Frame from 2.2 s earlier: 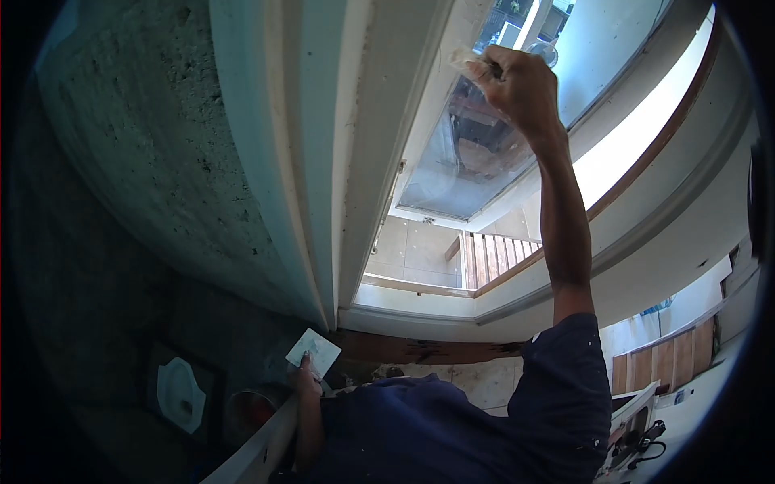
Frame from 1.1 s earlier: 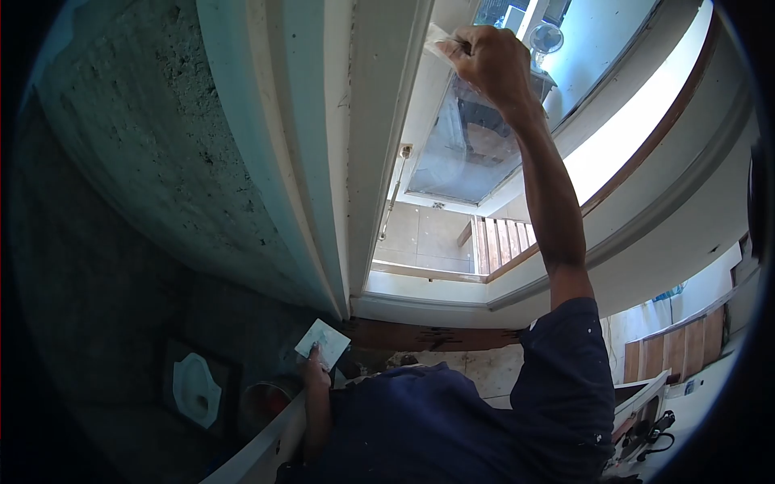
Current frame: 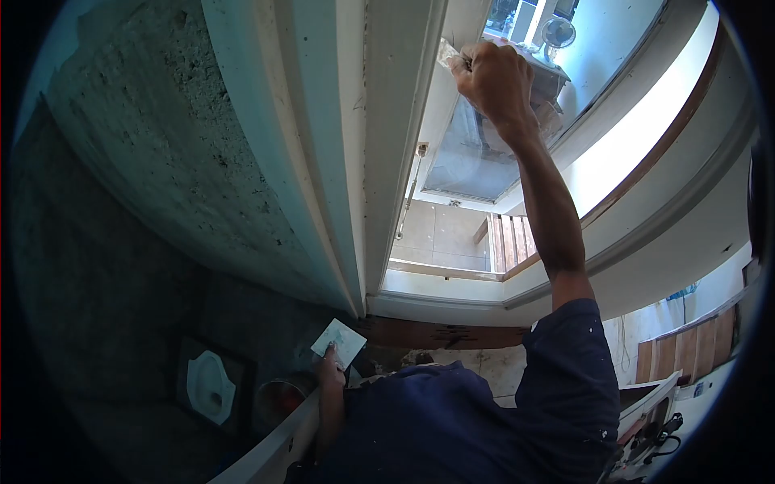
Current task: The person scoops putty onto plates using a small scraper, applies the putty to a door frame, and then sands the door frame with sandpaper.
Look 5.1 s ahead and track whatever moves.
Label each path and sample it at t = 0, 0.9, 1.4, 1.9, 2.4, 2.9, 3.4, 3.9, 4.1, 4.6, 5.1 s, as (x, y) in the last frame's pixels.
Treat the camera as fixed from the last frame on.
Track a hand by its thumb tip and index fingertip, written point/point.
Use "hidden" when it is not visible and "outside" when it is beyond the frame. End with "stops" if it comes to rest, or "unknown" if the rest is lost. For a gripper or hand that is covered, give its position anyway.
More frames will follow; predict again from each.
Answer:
white square putty plate: (339, 344) (335, 343) (339, 344) (334, 343) (337, 347) (337, 346) (338, 339) (336, 337) (338, 337) (347, 335) (390, 335)
small putty scraper: (452, 57) (444, 87) (474, 46) (458, 96) (467, 74) (472, 60) (465, 52) (476, 42) (473, 54) (556, 134) (606, 112)
left hand: (332, 344)/(328, 340) (329, 344)/(325, 339) (331, 344)/(328, 340) (327, 344)/(325, 342) (332, 347)/(326, 343) (332, 345)/(329, 341) (333, 340)/(329, 336) (330, 335)/(328, 334) (334, 337)/(330, 333) (340, 332)/(338, 328) (385, 336)/(384, 331)
right hand: (452, 60)/(466, 59) (439, 85)/(448, 103) (475, 50)/(491, 55) (453, 70)/(461, 90) (468, 53)/(474, 80) (475, 46)/(479, 68) (470, 26)/(477, 53) (479, 25)/(485, 54) (475, 39)/(481, 63) (565, 125)/(554, 133) (616, 111)/(602, 129)

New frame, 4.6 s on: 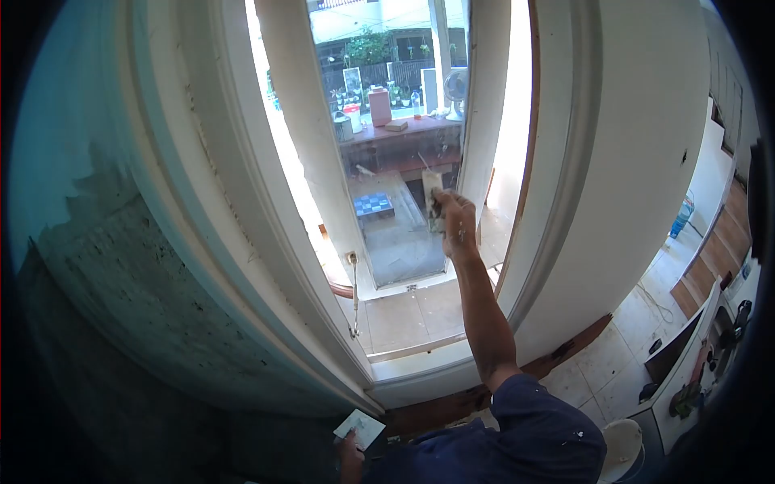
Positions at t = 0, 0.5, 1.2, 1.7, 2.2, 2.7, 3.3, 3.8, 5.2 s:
white square putty plate: (360, 430) (388, 416) (359, 364) (378, 371) (347, 407) (352, 442) (364, 455) (359, 456) (350, 458)
small putty scraper: (434, 198) (437, 167) (442, 346) (416, 360) (431, 298) (498, 10) (484, 13) (502, 17) hidden
left hand: (352, 429)/(350, 427) (383, 418)/(382, 414) (356, 373)/(344, 365) (374, 378)/(365, 372) (346, 415)/(330, 411) (353, 449)/(338, 445) (361, 461)/(348, 459) (359, 462)/(345, 459) (353, 470)/(341, 465)
right hand: (439, 187)/(431, 199) (443, 161)/(444, 181) (441, 341)/(447, 346) (414, 356)/(417, 353) (430, 289)/(430, 301) (512, 14)/(489, 15) outside outside outside

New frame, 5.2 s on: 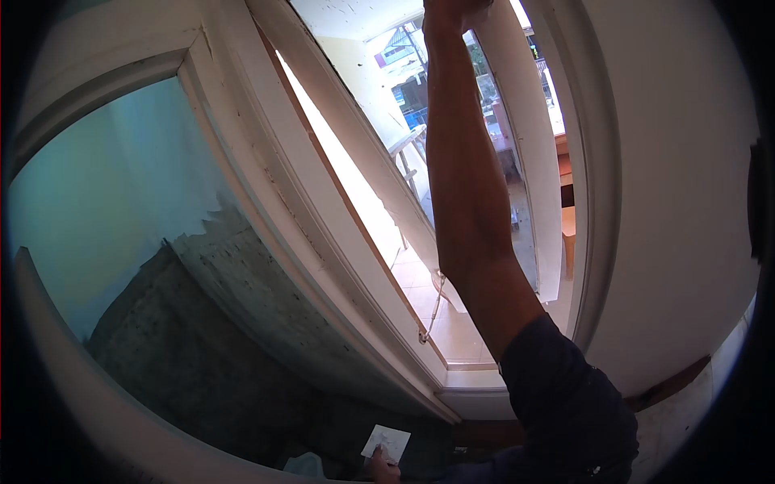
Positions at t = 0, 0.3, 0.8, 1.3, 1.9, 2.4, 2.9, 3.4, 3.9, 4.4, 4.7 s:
white square putty plate: (386, 444) (386, 439) (383, 439) (385, 433) (387, 434) (402, 437) (407, 430) (412, 429) stops
small putty scraper: hidden hidden hidden outside (485, 24) (493, 253) (521, 399) (539, 323) (545, 290) (544, 282) (542, 282)
left hand: (382, 455)/(375, 448) (381, 447)/(376, 440) (386, 443)/(379, 435) (387, 439)/(377, 431) (380, 434)/(376, 428) (396, 437)/(394, 431) (399, 429)/(399, 426) (406, 426)/(407, 423) (408, 431)/(408, 430) stops
right hand: outside outside outside outside (510, 25)/(492, 33) (496, 256)/(496, 264) (523, 395)/(520, 404) (539, 324)/(545, 326) (548, 291)/(552, 289) (545, 282)/(550, 279) (543, 286)/(547, 287)

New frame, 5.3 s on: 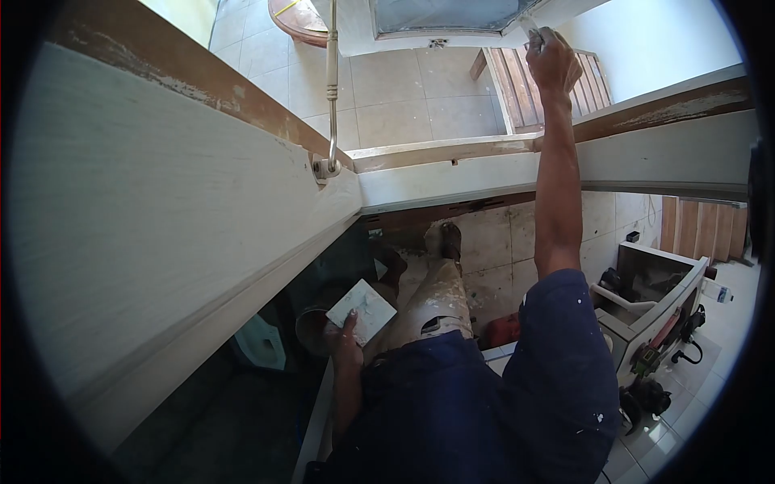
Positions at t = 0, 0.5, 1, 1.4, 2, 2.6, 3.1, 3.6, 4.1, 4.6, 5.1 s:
white square putty plate: (362, 312) (359, 309) (356, 308) (358, 309) (355, 307) (367, 308) (368, 309) (370, 308) (366, 304) (371, 306) (377, 294)
small putty scraper: (532, 31) (532, 28) (532, 30) (533, 30) (531, 47) (518, 44) (518, 48) (511, 68) (473, 225) (449, 254) (462, 262)
left hand: (353, 314)/(348, 306) (351, 311)/(345, 303) (349, 309)/(343, 301) (350, 310)/(343, 302) (349, 309)/(341, 300) (361, 310)/(353, 301) (363, 310)/(355, 303) (363, 309)/(357, 301) (358, 306)/(354, 298) (364, 307)/(360, 297) (372, 297)/(364, 288)
right hand: (536, 36)/(540, 37) (535, 34)/(538, 37) (540, 36)/(541, 35) (535, 35)/(539, 38) (535, 46)/(526, 44) (525, 38)/(518, 37) (527, 42)/(517, 43) (514, 61)/(508, 69) (479, 217)/(479, 230) (454, 251)/(458, 252) (465, 262)/(471, 256)

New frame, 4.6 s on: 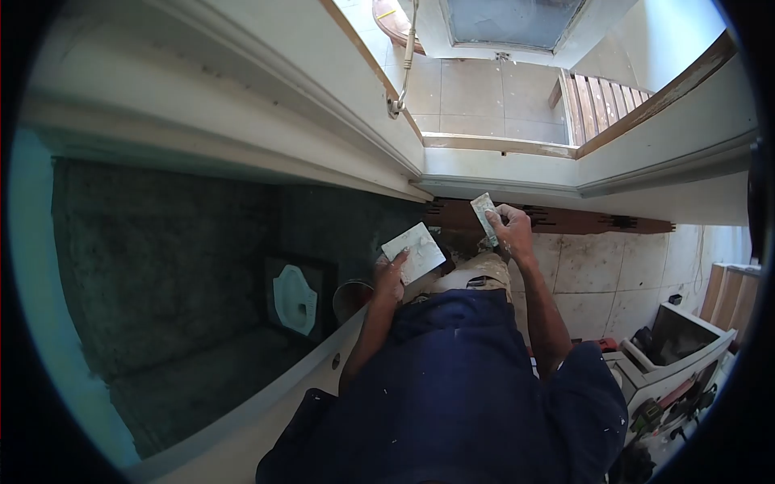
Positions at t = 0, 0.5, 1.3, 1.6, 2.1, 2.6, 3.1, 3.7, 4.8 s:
white square putty plate: (413, 253) (421, 253) (430, 253) (436, 248) (419, 244) (411, 245) (417, 241) (413, 239) (421, 229)
small putty scraper: (487, 217) (498, 234) (549, 209) (549, 206) (557, 206) (567, 201) (569, 208) (570, 206) (565, 218)
left hand: (407, 251)/(406, 244) (416, 253)/(412, 246) (424, 253)/(419, 246) (428, 248)/(425, 240) (412, 242)/(409, 231) (407, 241)/(406, 232) (413, 235)/(413, 227) (410, 235)/(409, 227) (415, 226)/(415, 218)
right hand: (491, 213)/(495, 219) (500, 234)/(506, 232) (547, 206)/(547, 213) (561, 197)/(554, 201) (574, 203)/(566, 200) (580, 199)/(573, 200) (582, 203)/(576, 205) (581, 203)/(574, 208) (582, 205)/(574, 214)

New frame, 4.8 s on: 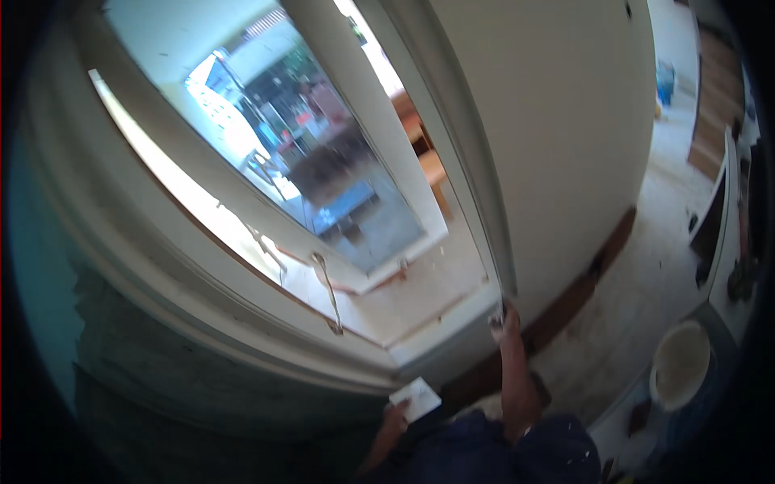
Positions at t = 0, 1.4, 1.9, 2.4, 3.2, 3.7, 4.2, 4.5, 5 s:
white square putty plate: (415, 399) (422, 387) (434, 396) (436, 401) (437, 395) (452, 392) (460, 409) (463, 406) (457, 399)
small putty scraper: (499, 313) (478, 331) (459, 351) (456, 356) (464, 338) (475, 338) (479, 344) (478, 342) (463, 331)
left hand: (408, 399)/(407, 395) (409, 392)/(413, 390) (428, 397)/(428, 397) (430, 402)/(428, 402) (431, 397)/(431, 399) (444, 392)/(443, 393) (457, 411)/(454, 412) (459, 410)/(456, 409) (452, 401)/(450, 400)
right hand: (503, 296)/(502, 306) (476, 327)/(475, 330) (456, 345)/(459, 352) (451, 351)/(456, 358) (462, 334)/(466, 339) (468, 334)/(473, 341) (472, 341)/(480, 346) (471, 338)/(480, 343) (457, 327)/(469, 331)

